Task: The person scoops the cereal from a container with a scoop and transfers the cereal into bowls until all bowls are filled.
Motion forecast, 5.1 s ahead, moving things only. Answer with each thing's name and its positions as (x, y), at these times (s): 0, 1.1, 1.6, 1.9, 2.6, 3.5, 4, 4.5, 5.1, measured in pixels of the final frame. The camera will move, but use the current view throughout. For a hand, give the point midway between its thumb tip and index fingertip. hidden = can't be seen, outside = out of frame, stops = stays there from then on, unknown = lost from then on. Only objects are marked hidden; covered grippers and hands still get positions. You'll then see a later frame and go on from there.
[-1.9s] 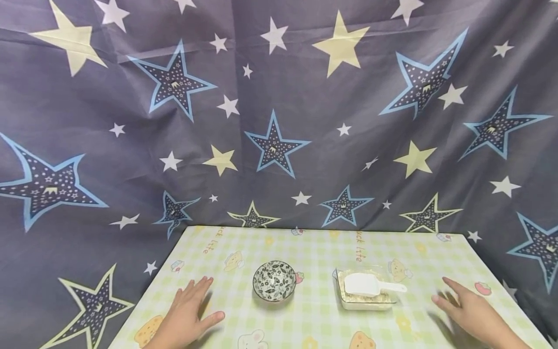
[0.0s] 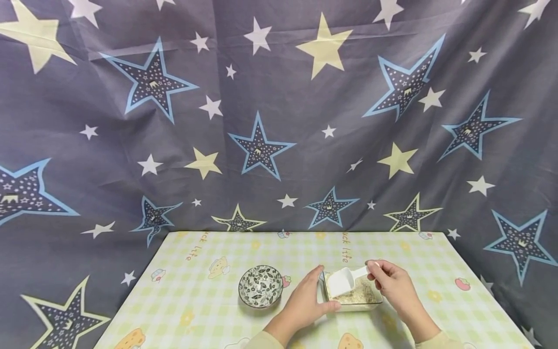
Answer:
white plastic scoop: (347, 279) (366, 275) (369, 279) (369, 281) (365, 285) stops
right hand: (359, 263) (366, 260) (369, 261) (374, 267) (373, 274) (374, 278) stops

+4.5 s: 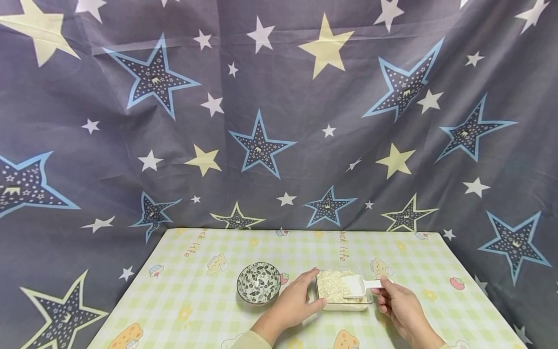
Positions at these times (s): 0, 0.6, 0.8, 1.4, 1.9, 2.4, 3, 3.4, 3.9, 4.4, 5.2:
white plastic scoop: (360, 285) (360, 282) (361, 278) (360, 270) (359, 270) (348, 267) (343, 267) (337, 267) (299, 266) (274, 274) (295, 263)
left hand: (316, 283) (316, 283) (316, 283) (316, 282) (255, 275) (238, 281) (240, 283) stops
right hand: (369, 281) (371, 279) (374, 277) (373, 273) (371, 270) (364, 264) (352, 264) (346, 263) (307, 260) (276, 263) (306, 248)

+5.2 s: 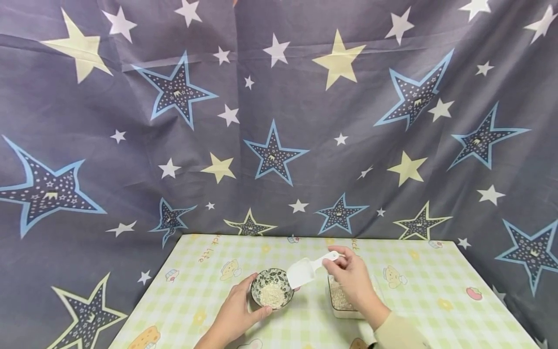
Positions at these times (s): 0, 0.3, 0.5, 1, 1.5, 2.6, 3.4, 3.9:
white plastic scoop: (309, 269) (353, 265) (373, 276) (373, 286) (376, 285) (379, 283) (375, 283) (372, 286)
left hand: (258, 289) (259, 289) (259, 289) (259, 288) (259, 288) (326, 293) (330, 290) (328, 288)
right hand: (319, 253) (365, 251) (382, 261) (378, 274) (380, 270) (383, 266) (379, 269) (376, 273)

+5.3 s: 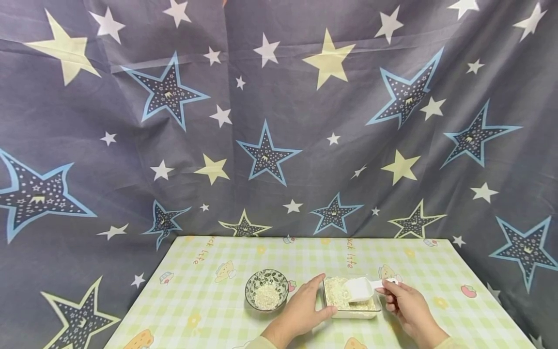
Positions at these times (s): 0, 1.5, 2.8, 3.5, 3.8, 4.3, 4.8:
white plastic scoop: (367, 288) (353, 272) (288, 277) (279, 280) (275, 280) (295, 270) (375, 267)
left hand: (323, 288) (265, 282) (255, 288) (255, 288) (255, 287) (256, 288) (293, 287)
right hand: (372, 282) (362, 265) (297, 263) (283, 263) (274, 271) (298, 257) (381, 253)

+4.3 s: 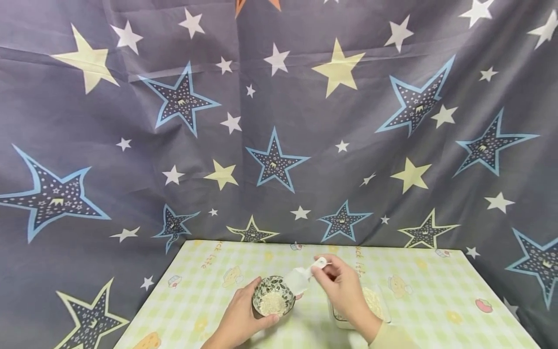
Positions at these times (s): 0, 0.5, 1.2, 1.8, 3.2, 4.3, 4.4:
white plastic scoop: (303, 277) (385, 277) (385, 285) (381, 288) (378, 293) (375, 299) (375, 298)
left hand: (263, 294) (300, 294) (327, 302) (329, 301) stops
right hand: (306, 264) (391, 262) (388, 272) (381, 275) (382, 279) (382, 291) (382, 291)

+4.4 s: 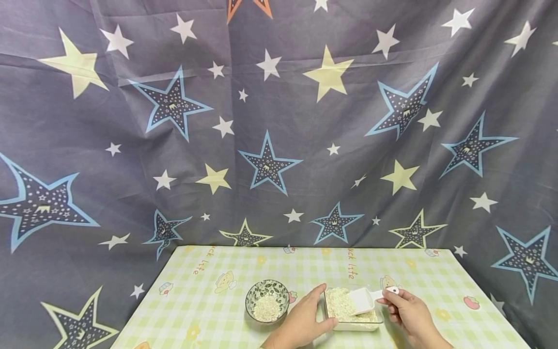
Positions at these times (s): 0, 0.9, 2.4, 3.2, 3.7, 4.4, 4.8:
white plastic scoop: (368, 299) (370, 290) (314, 279) (292, 289) (288, 289) (283, 291) (295, 280)
left hand: (324, 299) (325, 299) (256, 299) stops
right hand: (375, 291) (381, 288) (326, 271) (302, 278) (296, 274) (284, 282) (301, 266)

